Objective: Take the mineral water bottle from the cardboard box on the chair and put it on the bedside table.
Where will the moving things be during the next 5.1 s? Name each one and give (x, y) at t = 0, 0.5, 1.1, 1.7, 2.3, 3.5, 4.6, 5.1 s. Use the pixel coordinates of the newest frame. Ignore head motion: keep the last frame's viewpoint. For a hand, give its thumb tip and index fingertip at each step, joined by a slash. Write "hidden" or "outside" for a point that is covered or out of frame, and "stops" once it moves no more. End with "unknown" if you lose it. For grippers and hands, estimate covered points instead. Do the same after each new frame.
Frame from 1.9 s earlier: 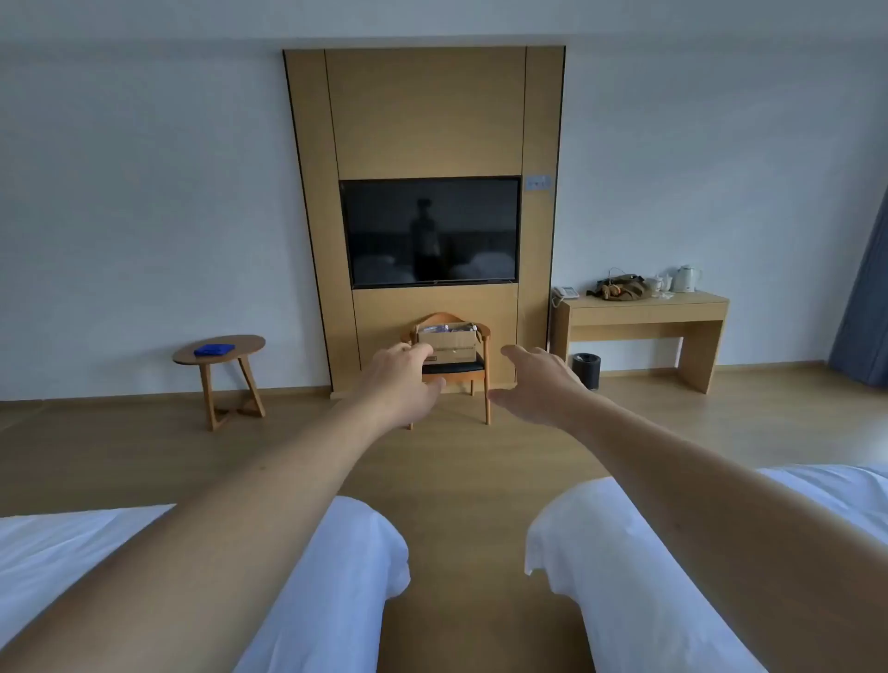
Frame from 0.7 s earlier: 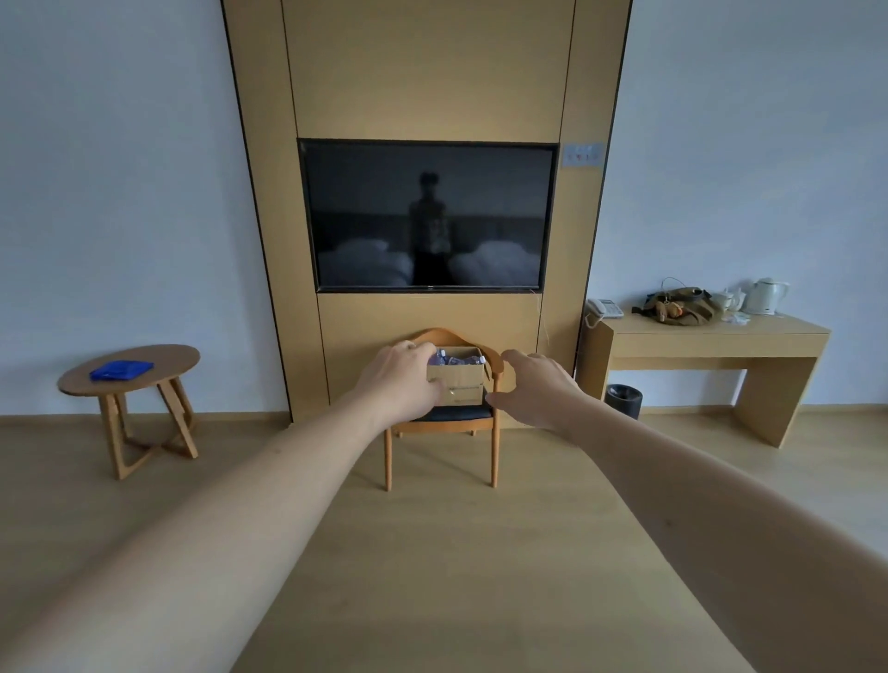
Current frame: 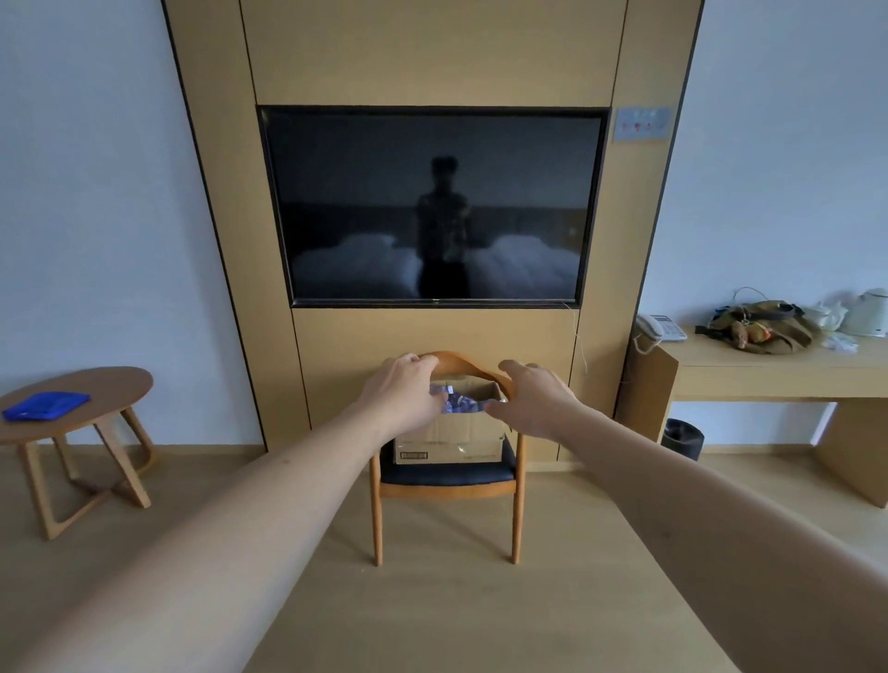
clear water bottle with white cap: hidden hidden (427, 415) (427, 415) (428, 416) (447, 342) (577, 314) (688, 437)
clear water bottle with white cap: hidden hidden (479, 407) (479, 407) (473, 412) (483, 353) (604, 353) (691, 542)
left hand: (445, 387)/(440, 370) (441, 330)/(436, 320) (436, 321)/(433, 318) (440, 359)/(435, 360) (430, 405)/(422, 413) (455, 344)/(448, 346) (582, 303)/(592, 312) (678, 413)/(713, 435)
right hand: (485, 401)/(495, 369) (466, 338)/(473, 321) (450, 323)/(459, 315) (461, 360)/(465, 360) (458, 411)/(461, 411) (469, 349)/(479, 349) (594, 315)/(605, 322) (692, 464)/(703, 474)

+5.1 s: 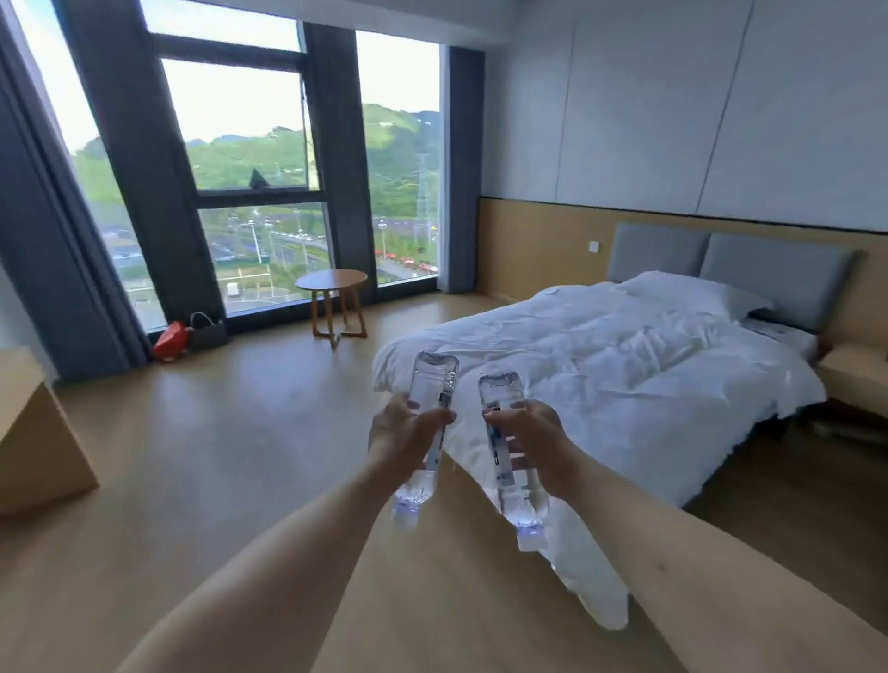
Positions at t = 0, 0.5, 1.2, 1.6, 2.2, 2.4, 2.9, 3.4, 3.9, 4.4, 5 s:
clear water bottle with white cap: (423, 433) (659, 396) (786, 364) (843, 346) (875, 329) (878, 316) outside outside outside outside (887, 357)
clear water bottle with white cap: (513, 454) (745, 443) (864, 399) outside outside outside outside outside outside outside outside
left hand: (456, 409)/(430, 410) (697, 380)/(667, 384) (819, 345)/(799, 347) (881, 328)/(858, 330) outside/(887, 314) outside outside outside outside outside outside
right hand: (487, 420)/(485, 420) (728, 387)/(736, 401) (856, 355)/(867, 367) outside outside outside outside outside outside outside outside

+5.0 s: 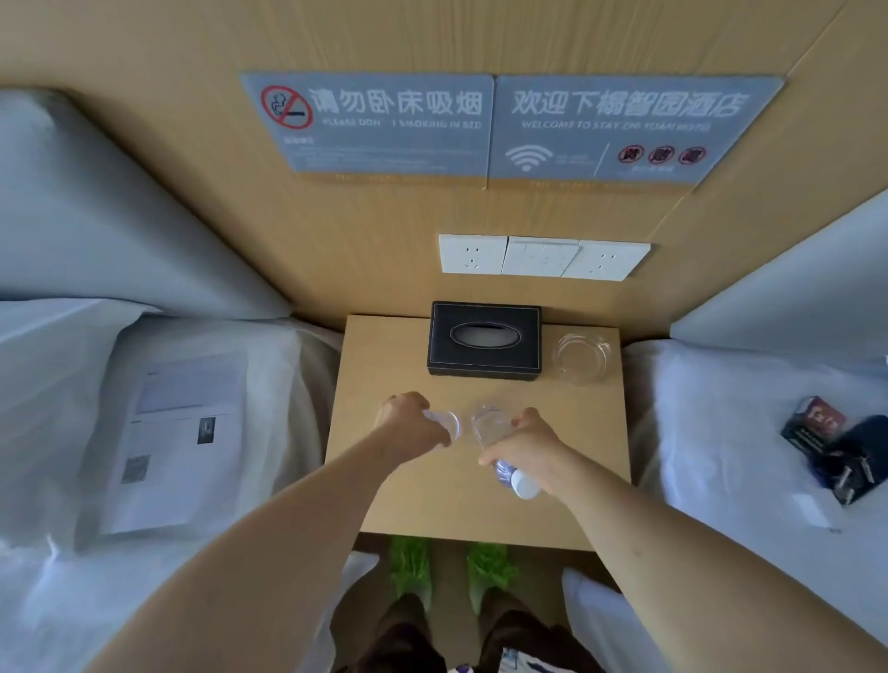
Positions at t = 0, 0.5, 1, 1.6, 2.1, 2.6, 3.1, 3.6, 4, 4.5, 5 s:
clear water bottle with white cap: (430, 426) (442, 387) (448, 384) (447, 379) (446, 385) (446, 385) hidden hidden hidden hidden hidden
clear water bottle with white cap: (502, 447) (489, 405) (480, 383) (480, 381) (479, 388) (479, 388) hidden hidden hidden hidden hidden
left hand: (448, 438)/(426, 405) (449, 393)/(444, 383) (456, 364)/(445, 366) (448, 345)/(441, 339) (494, 266)/(479, 236) outside unknown
right hand: (479, 462)/(509, 428) (468, 400)/(481, 390) (466, 366)/(479, 369) (476, 347)/(492, 353) (537, 294)/(562, 259) outside unknown

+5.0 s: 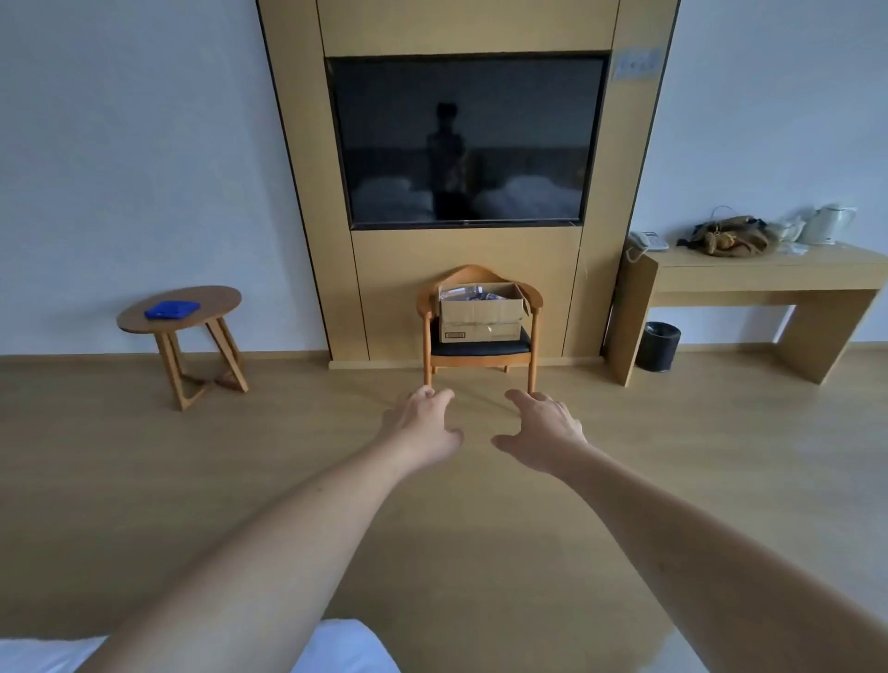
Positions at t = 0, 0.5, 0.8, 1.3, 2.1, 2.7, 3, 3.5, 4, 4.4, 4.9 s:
clear water bottle with pale label: hidden hidden hidden hidden (466, 303) (466, 303) (466, 303) (464, 312) (468, 303) (475, 270) (498, 238)
clear water bottle with white cap: hidden hidden hidden (497, 303) (497, 303) (497, 303) (497, 303) (496, 306) (500, 302) (503, 278) (521, 243)
left hand: (465, 429)/(452, 395) (472, 333)/(463, 317) (467, 302)/(462, 292) (465, 273)/(461, 267) (473, 267)/(471, 266) (466, 285)/(464, 285) (466, 299)/(464, 300) (464, 311)/(467, 312) (468, 302)/(470, 306) (483, 269)/(479, 271) (514, 232)/(511, 235)
right hand: (490, 438)/(504, 391) (486, 345)/(495, 320) (477, 308)/(488, 291) (473, 282)/(482, 271) (482, 274)/(487, 271) (480, 285)/(486, 286) (489, 293)/(494, 292) (491, 308)/(497, 303) (497, 301)/(502, 301) (498, 277)/(503, 275) (515, 239)/(521, 241)

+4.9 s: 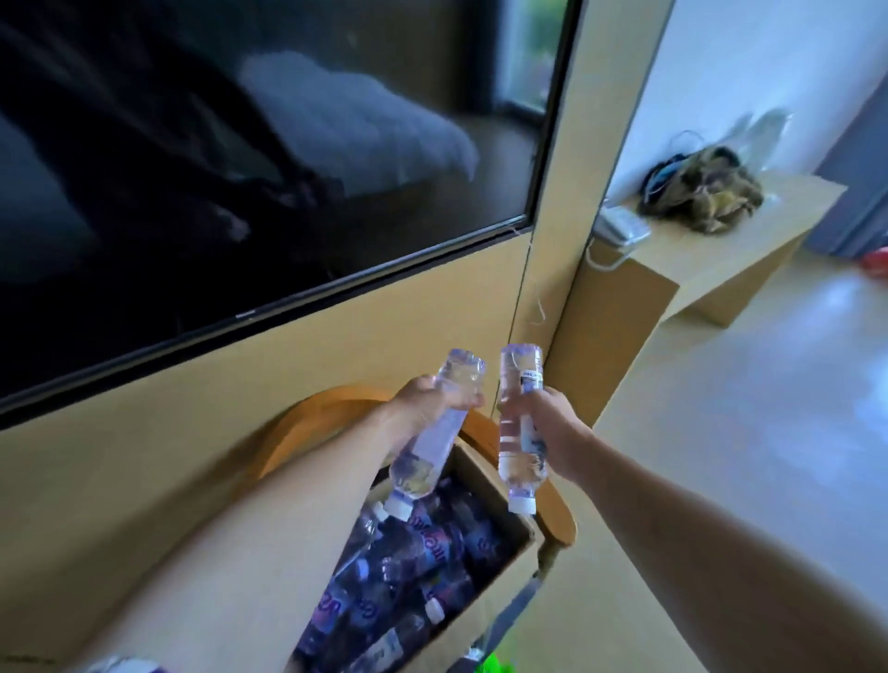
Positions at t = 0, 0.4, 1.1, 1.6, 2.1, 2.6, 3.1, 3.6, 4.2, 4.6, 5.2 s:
clear water bottle with pale label: (436, 433) (629, 458) hidden hidden hidden hidden hidden hidden hidden hidden hidden
clear water bottle with white cap: (522, 427) (785, 539) hidden hidden hidden hidden hidden hidden hidden hidden hidden
left hand: (488, 397)/(466, 394) (729, 453)/(690, 433) unknown
right hand: (499, 420)/(510, 406) (742, 492)/(770, 486) unknown

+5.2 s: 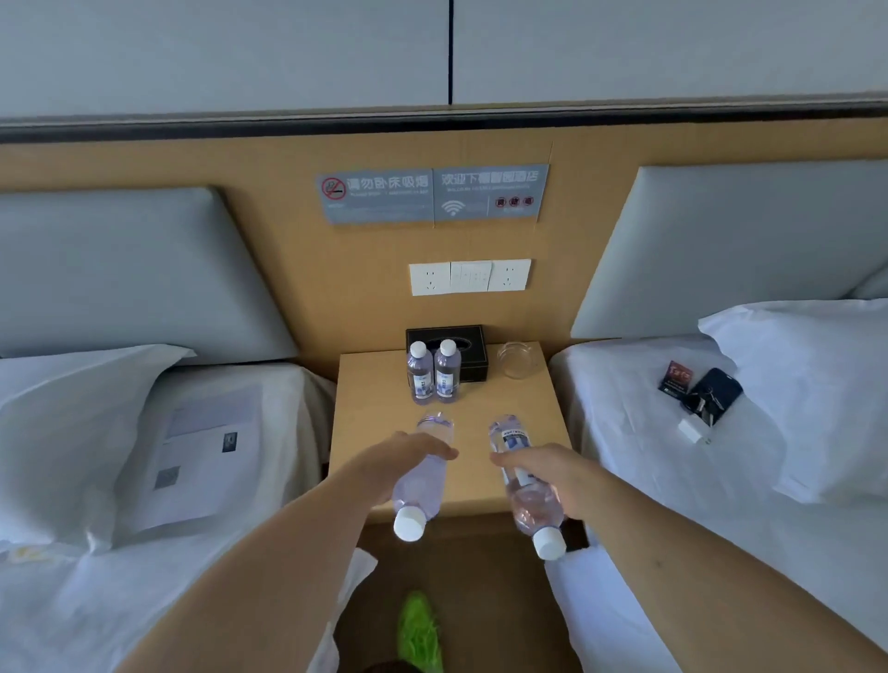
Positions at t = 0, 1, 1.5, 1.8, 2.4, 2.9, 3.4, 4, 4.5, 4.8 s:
clear water bottle with pale label: (422, 475) (422, 444) (434, 421) (438, 410) (434, 399) stops
clear water bottle with white cap: (526, 483) (479, 372) (470, 351) (472, 351) (473, 351) (470, 353) (468, 351) (468, 350) (468, 350) hidden
left hand: (458, 453)/(433, 452) (439, 404)/(429, 403) (435, 377)/(433, 382) (433, 371)/(438, 376) (434, 378)/(433, 375) (427, 372)/(431, 371) (417, 372)/(428, 369) (429, 333)/(434, 325) (512, 258)/(519, 239) (683, 312)/(697, 282)
right hand: (485, 464)/(509, 475) (479, 387)/(481, 372) (472, 361)/(466, 344) (473, 361)/(472, 338) (472, 352)/(475, 341) (471, 353)/(471, 343) (476, 352)/(468, 341) (471, 328)/(470, 311) (541, 277)/(556, 252) (697, 355)/(753, 333)

